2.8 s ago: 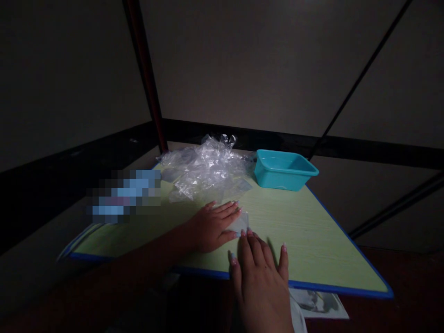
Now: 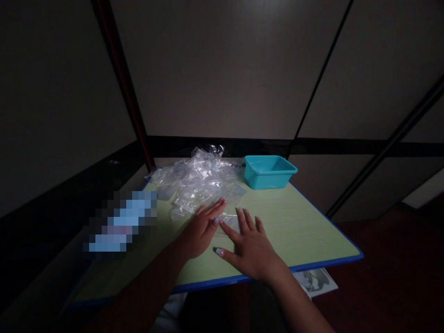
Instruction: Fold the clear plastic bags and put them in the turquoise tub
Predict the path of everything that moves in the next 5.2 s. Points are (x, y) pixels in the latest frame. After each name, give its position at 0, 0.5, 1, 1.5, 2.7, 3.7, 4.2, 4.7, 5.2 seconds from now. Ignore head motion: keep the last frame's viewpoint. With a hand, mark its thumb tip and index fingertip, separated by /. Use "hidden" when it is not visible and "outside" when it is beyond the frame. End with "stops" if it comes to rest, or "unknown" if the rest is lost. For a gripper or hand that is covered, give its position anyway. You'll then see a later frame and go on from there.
small clear plastic bag: (226, 226) (228, 233) (226, 241) (233, 244) (228, 249) (246, 242) stops
left hand: (219, 219)/(228, 203) (228, 247)/(232, 216) (228, 265)/(232, 219) (240, 270)/(245, 226) (209, 206)/(243, 225) (232, 242)/(241, 229) (227, 238)/(229, 224) (228, 244)/(231, 221) (228, 242)/(237, 221)
right hand: (219, 255)/(221, 221) (238, 253)/(236, 221) (236, 248)/(233, 221) (241, 268)/(243, 227) (253, 244)/(251, 251) (264, 231)/(259, 219) (254, 228)/(252, 225) (252, 224)/(252, 223) (258, 218)/(258, 222)

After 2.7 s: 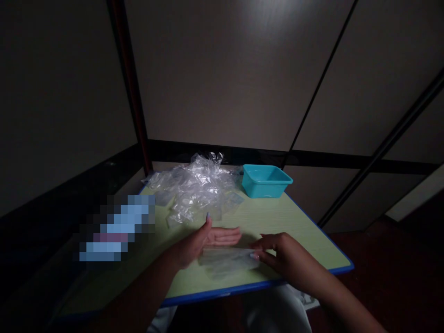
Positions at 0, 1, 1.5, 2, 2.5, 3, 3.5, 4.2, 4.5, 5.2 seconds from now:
small clear plastic bag: (228, 258) (244, 252) (243, 249) (244, 251) (245, 251) (246, 253) (246, 253) (248, 252) (247, 251) (245, 248)
left hand: (211, 213)/(242, 234) (231, 251)/(240, 238) (225, 247)/(227, 233) (225, 253)/(229, 229) (225, 251)/(235, 230) (226, 252)/(236, 230) (226, 252)/(236, 229) (227, 254)/(240, 239) (227, 254)/(241, 240) unknown
right hand: (252, 253)/(250, 260) (262, 240)/(257, 228) (252, 237)/(250, 234) (249, 233)/(250, 232) (255, 227)/(256, 231) (254, 235)/(256, 234) (255, 235)/(257, 235) (255, 234)/(258, 234) (258, 233)/(257, 230) (252, 274)/(240, 263)

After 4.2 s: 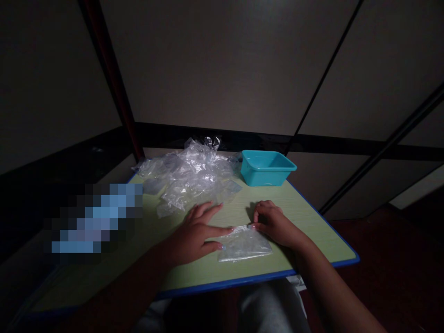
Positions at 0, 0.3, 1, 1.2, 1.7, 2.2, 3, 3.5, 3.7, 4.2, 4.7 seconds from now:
right hand: (252, 224)/(255, 224) (254, 224)/(254, 221) (246, 268)/(233, 256) (249, 259)/(237, 249) (239, 251)/(235, 239) (239, 247)/(235, 240) (240, 253)/(233, 235) (238, 253)/(230, 230) (248, 242)/(242, 226) (255, 255)/(250, 248) (241, 253)/(240, 247)

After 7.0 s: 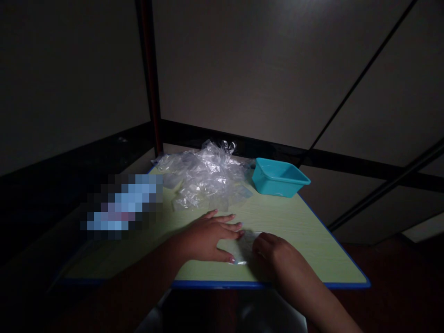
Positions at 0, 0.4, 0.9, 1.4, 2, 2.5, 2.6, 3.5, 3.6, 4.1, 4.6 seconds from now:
left hand: (233, 265)/(247, 237) (234, 264)/(247, 237) (234, 264)/(246, 237) (235, 264)/(246, 236) (235, 264)/(246, 237) (234, 263)/(246, 236) (235, 263)/(247, 236) (234, 262)/(249, 229) (236, 261)/(251, 231) (248, 280)/(264, 248) (250, 281)/(259, 253)
right hand: (261, 252)/(258, 260) (257, 255)/(247, 247) (252, 255)/(248, 255) (247, 282)/(241, 253) (246, 289)/(237, 254) (270, 289)/(265, 256) (270, 296)/(262, 265) (248, 288)/(239, 253) (252, 288)/(244, 253) (261, 274)/(257, 243) (278, 244)/(286, 252)

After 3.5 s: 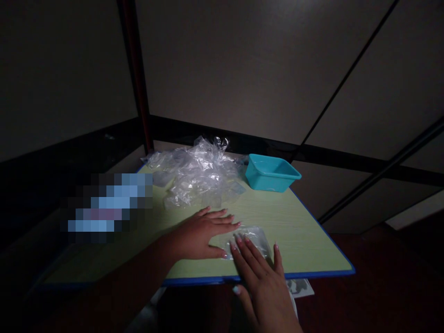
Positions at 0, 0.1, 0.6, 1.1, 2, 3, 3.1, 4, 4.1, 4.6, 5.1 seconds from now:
small clear plastic bag: (247, 242) (246, 242) (243, 245) (246, 244) (247, 242) (249, 243) (248, 242) (244, 242) (242, 241) (236, 241) (236, 242)
left hand: (226, 257)/(241, 225) (228, 257)/(243, 226) (240, 274)/(256, 242) (241, 275)/(251, 248) (239, 271)/(247, 250) (238, 273)/(248, 250) (238, 273)/(247, 250) (239, 276)/(240, 256) (238, 276)/(236, 258) (238, 282)/(241, 256) (238, 279)/(242, 256)
right hand: (241, 282)/(232, 248) (244, 282)/(236, 249) (253, 268)/(249, 238) (270, 238)/(278, 246) (263, 236)/(265, 246) (261, 249)/(257, 235) (257, 251)/(253, 233) (247, 246)/(244, 220) (243, 247)/(240, 219) (242, 263)/(239, 228) (245, 260)/(233, 230)

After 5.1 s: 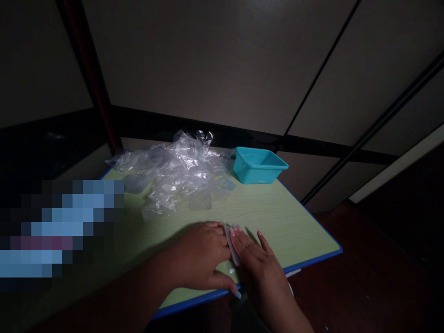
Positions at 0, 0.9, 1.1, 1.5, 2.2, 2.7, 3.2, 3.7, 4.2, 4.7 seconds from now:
small clear plastic bag: (232, 246) (233, 243) (233, 242) (234, 241) (234, 239) (238, 239) (237, 237) stops
left hand: (239, 289)/(241, 260) (226, 229)/(224, 230) (224, 238)/(231, 223) (225, 242)/(233, 228) (236, 273)/(241, 258) (235, 277)/(243, 256) (236, 276)/(243, 256) (236, 279)/(238, 267) (236, 279)/(235, 268) (236, 281)/(235, 268)
right hand: (244, 263)/(228, 233) (249, 265)/(233, 232) (247, 266)/(233, 232) (248, 264)/(234, 230) (246, 263)/(237, 230) (250, 285)/(242, 255) (251, 281)/(247, 249) (241, 268)/(234, 232) (240, 254)/(236, 225) (238, 253)/(236, 222)

